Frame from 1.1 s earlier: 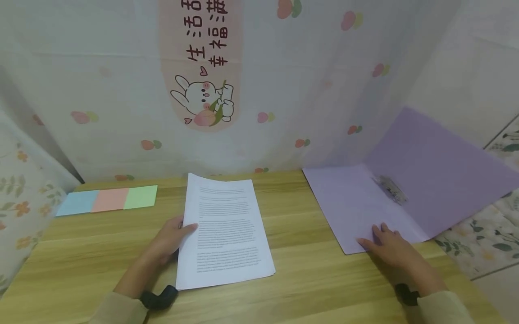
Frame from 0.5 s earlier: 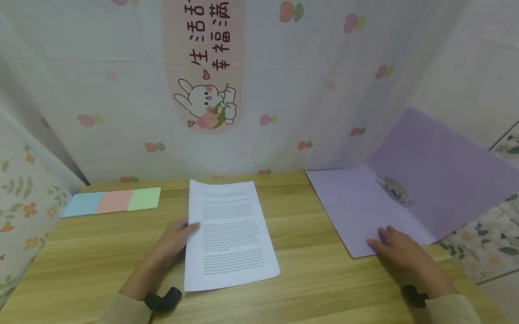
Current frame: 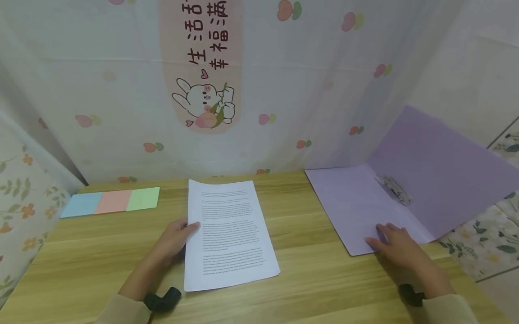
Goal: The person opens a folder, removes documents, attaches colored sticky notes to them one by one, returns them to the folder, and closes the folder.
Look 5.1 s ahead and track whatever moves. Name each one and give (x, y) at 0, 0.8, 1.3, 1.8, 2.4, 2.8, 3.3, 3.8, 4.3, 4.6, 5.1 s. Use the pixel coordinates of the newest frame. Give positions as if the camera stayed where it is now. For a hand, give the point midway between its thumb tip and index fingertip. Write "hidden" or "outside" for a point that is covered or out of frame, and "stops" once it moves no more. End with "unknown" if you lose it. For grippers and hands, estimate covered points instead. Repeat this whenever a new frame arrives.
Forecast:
green sticky note pad: (144, 199) (144, 199) (144, 199) (144, 199) (144, 199) (144, 199) (144, 199) (144, 199) (151, 193) (150, 196) (159, 195)
left hand: (201, 223) (194, 221) (199, 222) (202, 227) (200, 225) (193, 216) (167, 202) (149, 196) (155, 207) (157, 206) (154, 202)
right hand: (377, 232) (298, 236) (261, 241) (265, 244) (265, 244) unknown

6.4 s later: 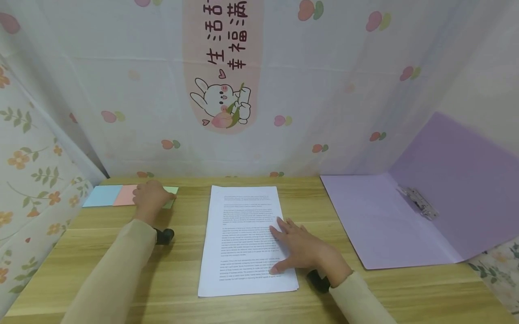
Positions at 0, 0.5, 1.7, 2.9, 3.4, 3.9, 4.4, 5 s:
green sticky note pad: (170, 194) (168, 196) (172, 194) (175, 185) (179, 188) (188, 191) (202, 194) (212, 205)
left hand: (168, 196) (168, 198) (176, 194) (175, 175) (173, 171) (183, 173) (204, 177) (220, 188)

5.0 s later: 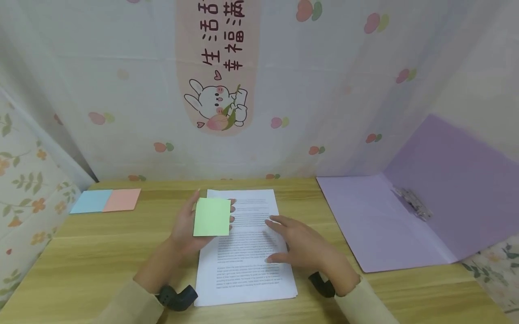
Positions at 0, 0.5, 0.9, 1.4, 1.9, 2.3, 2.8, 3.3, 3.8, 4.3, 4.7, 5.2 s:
green sticky note pad: (212, 217) (223, 230) (228, 232) (224, 244) (229, 239) (230, 239) (233, 241) (234, 242) (236, 243) (227, 235) (208, 230) (176, 243)
single green sticky note: hidden hidden hidden (230, 228) (232, 221) (233, 220) (240, 221) (248, 221) (255, 217) (259, 209) stops
left hand: (217, 192) (231, 205) (237, 209) (235, 209) (233, 204) (235, 208) (240, 211) (245, 213) (247, 215) (235, 207) (221, 206) (184, 222)
right hand: (268, 241) (230, 238) (229, 234) (231, 232) (240, 235) (243, 230) (249, 224) (258, 219) (266, 212) (269, 208) stops

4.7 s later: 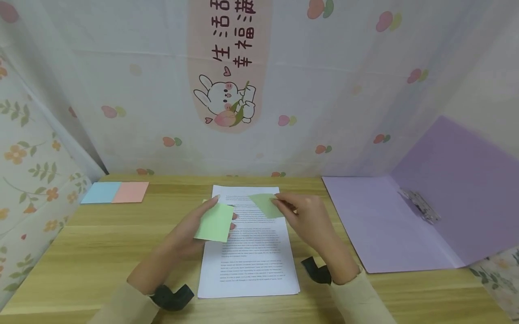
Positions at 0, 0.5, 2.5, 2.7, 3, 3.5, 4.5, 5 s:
green sticky note pad: (215, 222) (184, 233) (127, 253) stops
single green sticky note: (267, 204) (267, 204) (269, 204) (268, 205) (268, 206) (266, 206) (251, 207) (251, 217)
left hand: (226, 201) (190, 216) (119, 237) (113, 233) (124, 226) (169, 221) (246, 207) (238, 207)
right hand: (276, 203) (277, 203) (278, 204) (277, 204) (276, 205) (275, 206) (264, 216) (264, 208)

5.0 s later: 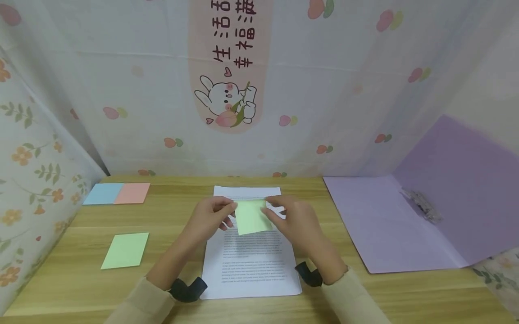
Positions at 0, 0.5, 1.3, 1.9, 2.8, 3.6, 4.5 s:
single green sticky note: (252, 217) (247, 217) (239, 218) (236, 225) (233, 230) stops
left hand: (240, 207) (236, 206) (228, 209) (225, 215) (220, 218) stops
right hand: (265, 208) (265, 205) (255, 206) (252, 214) (248, 221) stops

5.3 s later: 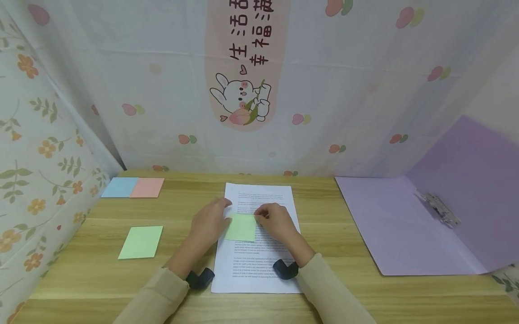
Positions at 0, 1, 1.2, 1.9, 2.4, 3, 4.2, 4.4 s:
left hand: (233, 214) (235, 222) (234, 221) (234, 222) (233, 221) (234, 222) (240, 227) (241, 226)
right hand: (257, 218) (257, 216) (258, 216) (238, 225) (233, 227) (252, 227) (253, 232) (252, 232)

